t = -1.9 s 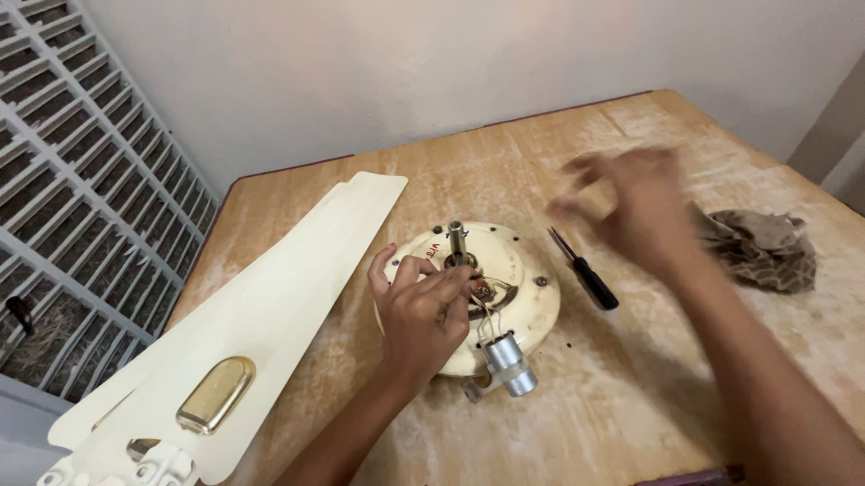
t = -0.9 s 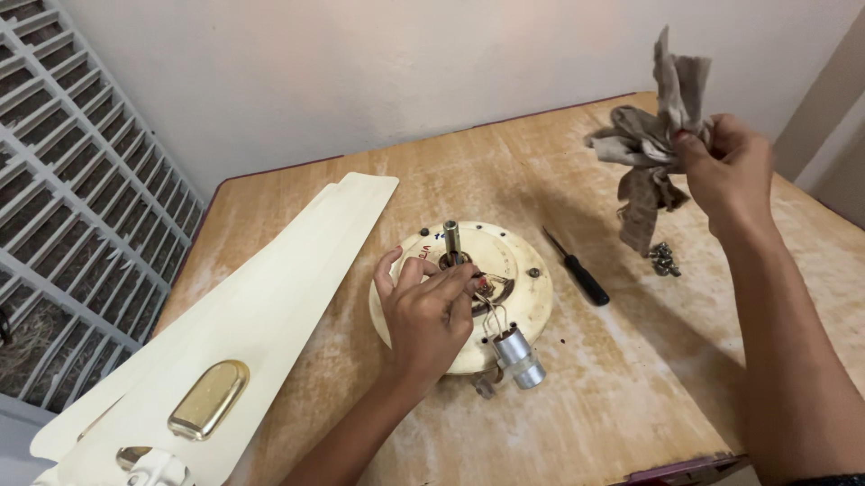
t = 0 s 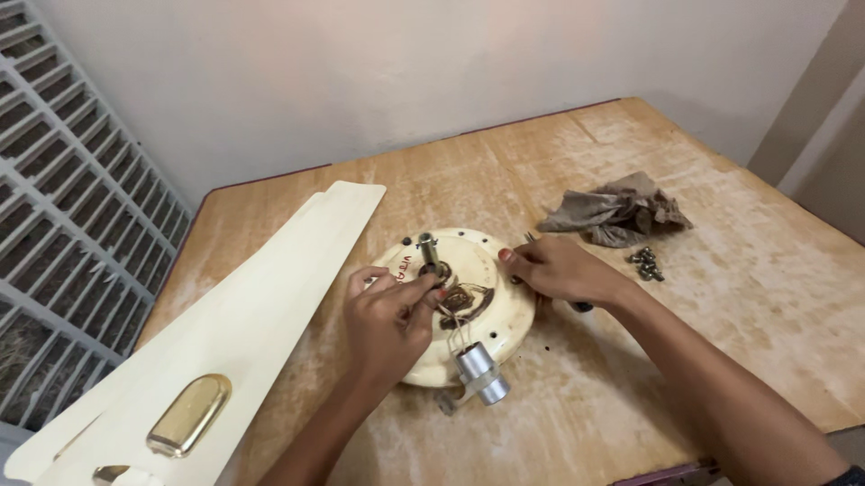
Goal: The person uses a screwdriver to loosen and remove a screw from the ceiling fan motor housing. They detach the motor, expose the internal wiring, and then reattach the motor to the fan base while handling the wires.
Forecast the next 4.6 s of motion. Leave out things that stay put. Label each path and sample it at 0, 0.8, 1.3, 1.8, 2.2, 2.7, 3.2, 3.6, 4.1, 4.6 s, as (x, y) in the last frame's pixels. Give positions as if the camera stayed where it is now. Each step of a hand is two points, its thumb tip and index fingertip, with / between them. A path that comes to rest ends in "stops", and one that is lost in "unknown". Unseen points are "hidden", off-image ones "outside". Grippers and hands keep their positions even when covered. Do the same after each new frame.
round cream fan motor: (449, 304) (393, 319) (380, 327) (381, 330) (399, 323) (451, 290) (447, 266) stops
silver capacitor with wires: (482, 374) (353, 415) (311, 410) (316, 414) (387, 419) (485, 355) (474, 313) (479, 308) (480, 307) (476, 314)
left hand: (438, 292)/(434, 278) (375, 312)/(378, 291) (364, 320)/(370, 307) (366, 323)/(373, 309) (387, 318)/(393, 300) (457, 268)/(459, 256) (453, 240)/(449, 226) (451, 235)/(448, 226) (446, 239)/(443, 231) (446, 241)/(446, 229)
right hand: (502, 255)/(520, 279) (483, 291)/(478, 327) (515, 248)/(504, 257) (439, 319)/(454, 284) (463, 281)/(475, 271) (507, 237)/(512, 234) (505, 214)/(514, 213) (513, 200)/(523, 184) (500, 335)/(505, 332) (536, 291)/(544, 285)

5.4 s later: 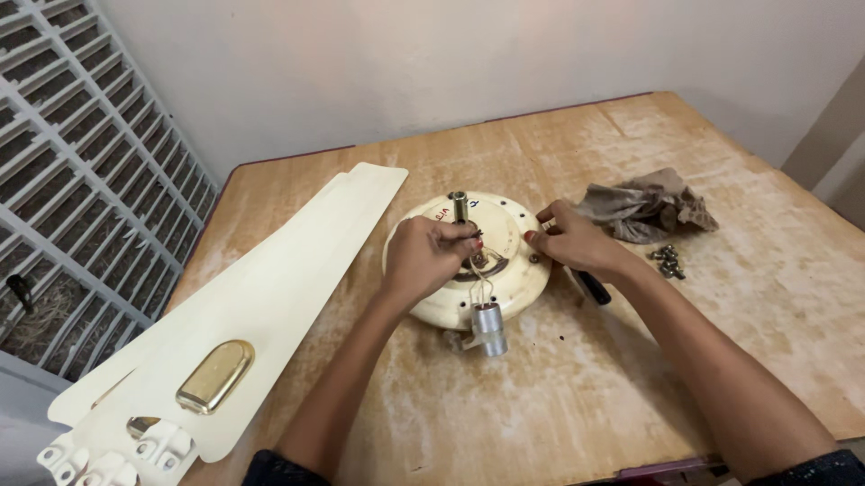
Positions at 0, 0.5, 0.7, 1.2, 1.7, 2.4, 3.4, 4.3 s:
round cream fan motor: (468, 259) (460, 284) stops
silver capacitor with wires: (489, 329) (491, 372) (485, 373) (488, 372) (492, 360) (420, 360) (411, 378) (414, 386)
stack of cream fan blades: (245, 313) (245, 313) (245, 313) (245, 313) (245, 313) (245, 313) (254, 297) (253, 291)
left hand: (476, 245)/(475, 230) (470, 277)/(475, 260) (469, 277)/(474, 258) (470, 277)/(479, 260) (469, 274)/(468, 256) (445, 277)/(451, 257) (263, 367)/(266, 344) (253, 373)/(264, 326)
right hand: (526, 235)/(538, 222) (520, 256)/(532, 242) (517, 259)/(532, 239) (491, 272)/(461, 256) (506, 264)/(491, 251) (479, 286)/(458, 255) (443, 309)/(414, 284) (412, 362)/(381, 348)

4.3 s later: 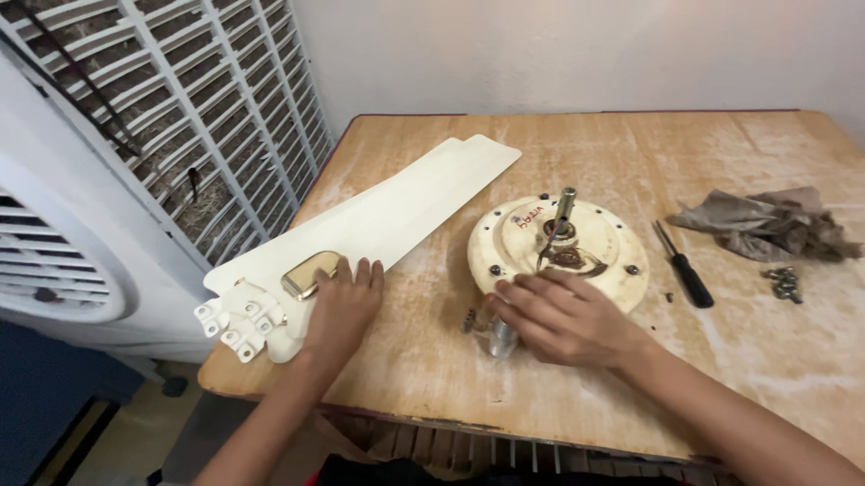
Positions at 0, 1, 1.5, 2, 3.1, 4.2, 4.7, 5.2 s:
stack of cream fan blades: (372, 232) (369, 215) (366, 208) (366, 197) (378, 192) (379, 199) (375, 195) (371, 196)
left hand: (357, 301)/(372, 265) (325, 273)/(342, 269) (336, 270)/(352, 269) (346, 246)/(367, 245) (363, 236)/(376, 221) (346, 252)/(368, 214) (328, 245)/(333, 219) (335, 243)/(335, 223)
right hand: (507, 316)/(488, 295) (415, 381)/(398, 359) (305, 306)/(284, 273) (320, 275)/(307, 247) (382, 245)/(381, 237) (385, 250)/(379, 241) (379, 245)/(374, 235) (375, 247)/(371, 234)

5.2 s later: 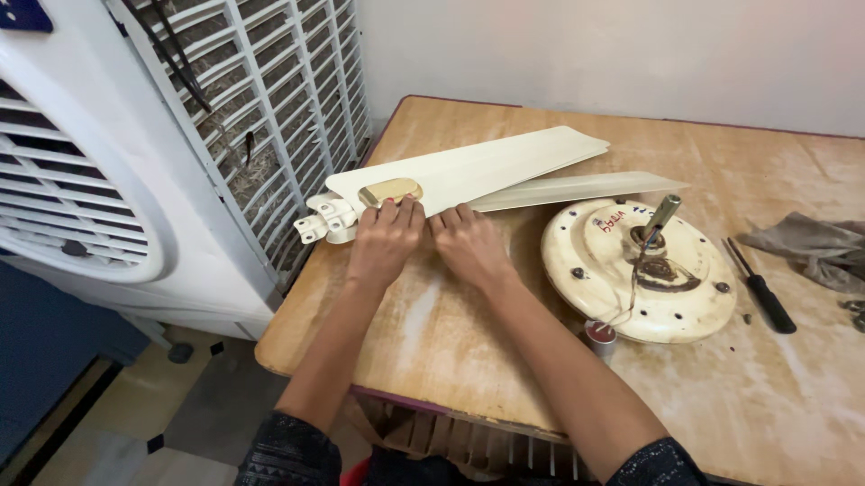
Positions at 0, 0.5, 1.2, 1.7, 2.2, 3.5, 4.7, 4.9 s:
stack of cream fan blades: (457, 177) (451, 176) (456, 177) (452, 184) (473, 190) (507, 177) stops
piece of black tape: hidden hidden hidden hidden (642, 198) (671, 225) (662, 227) (654, 225)
left hand: (405, 223)/(409, 201) (405, 221)/(407, 204) (409, 227)/(412, 208) (406, 233)/(410, 215) (425, 244)/(423, 238) (647, 218)/(649, 213) (634, 248)/(646, 233) (639, 245)/(646, 231)
right hand: (445, 232)/(442, 218) (444, 234)/(442, 226) (401, 257)/(412, 214) (480, 320)/(473, 313) (667, 202)/(670, 188) (676, 232)/(676, 210) (669, 256)/(664, 227) (653, 258)/(655, 231)

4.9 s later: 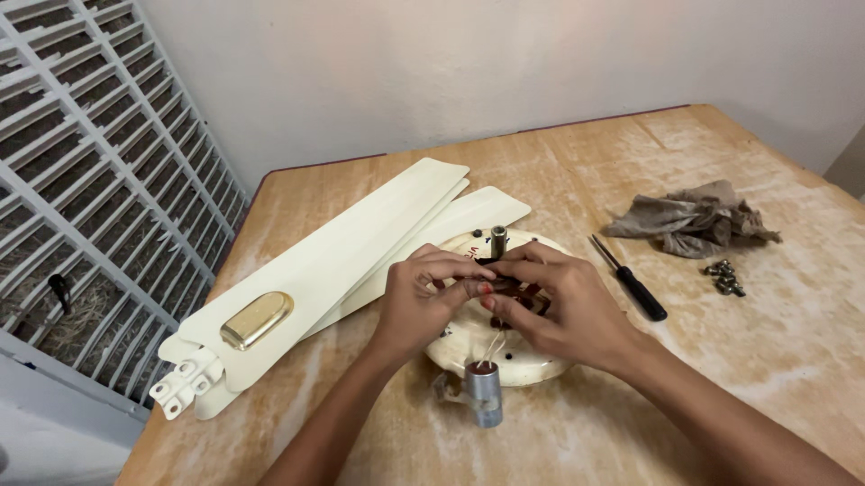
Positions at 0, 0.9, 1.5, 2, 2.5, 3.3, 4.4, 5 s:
silver capacitor with wires: (484, 393) (541, 374) (533, 375) (541, 374) (532, 376) (525, 393) (528, 386) (523, 385)
right hand: (497, 303)/(495, 271) (502, 294)/(501, 281) (517, 294)/(504, 279) (518, 295)/(505, 282) (510, 289)/(499, 275) (516, 278)/(504, 246) (513, 277)/(501, 260) (518, 272)/(504, 250)

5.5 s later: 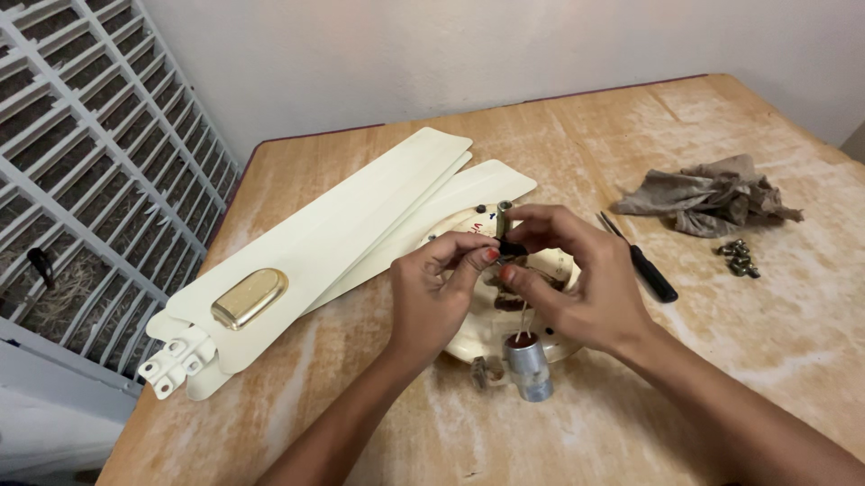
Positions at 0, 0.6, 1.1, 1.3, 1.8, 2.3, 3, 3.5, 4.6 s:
silver capacitor with wires: (528, 366) (540, 349) (542, 347) (549, 342) (553, 340) (553, 341) (562, 339) (561, 339) (557, 351)
left hand: (488, 251)/(494, 244) (490, 249)/(495, 244) (493, 250)/(481, 212) (487, 264)/(474, 191) (501, 253)/(504, 235) (485, 239)/(493, 250) (494, 252)/(503, 237) (496, 259)/(500, 241) (491, 256)/(488, 255)
right hand: (508, 272)/(510, 219) (510, 262)/(501, 233) (520, 255)/(504, 234) (519, 249)/(509, 238) (523, 248)/(512, 241) (526, 247)/(511, 239) (527, 258)/(511, 242) (527, 256)/(511, 244) (515, 269)/(506, 248)

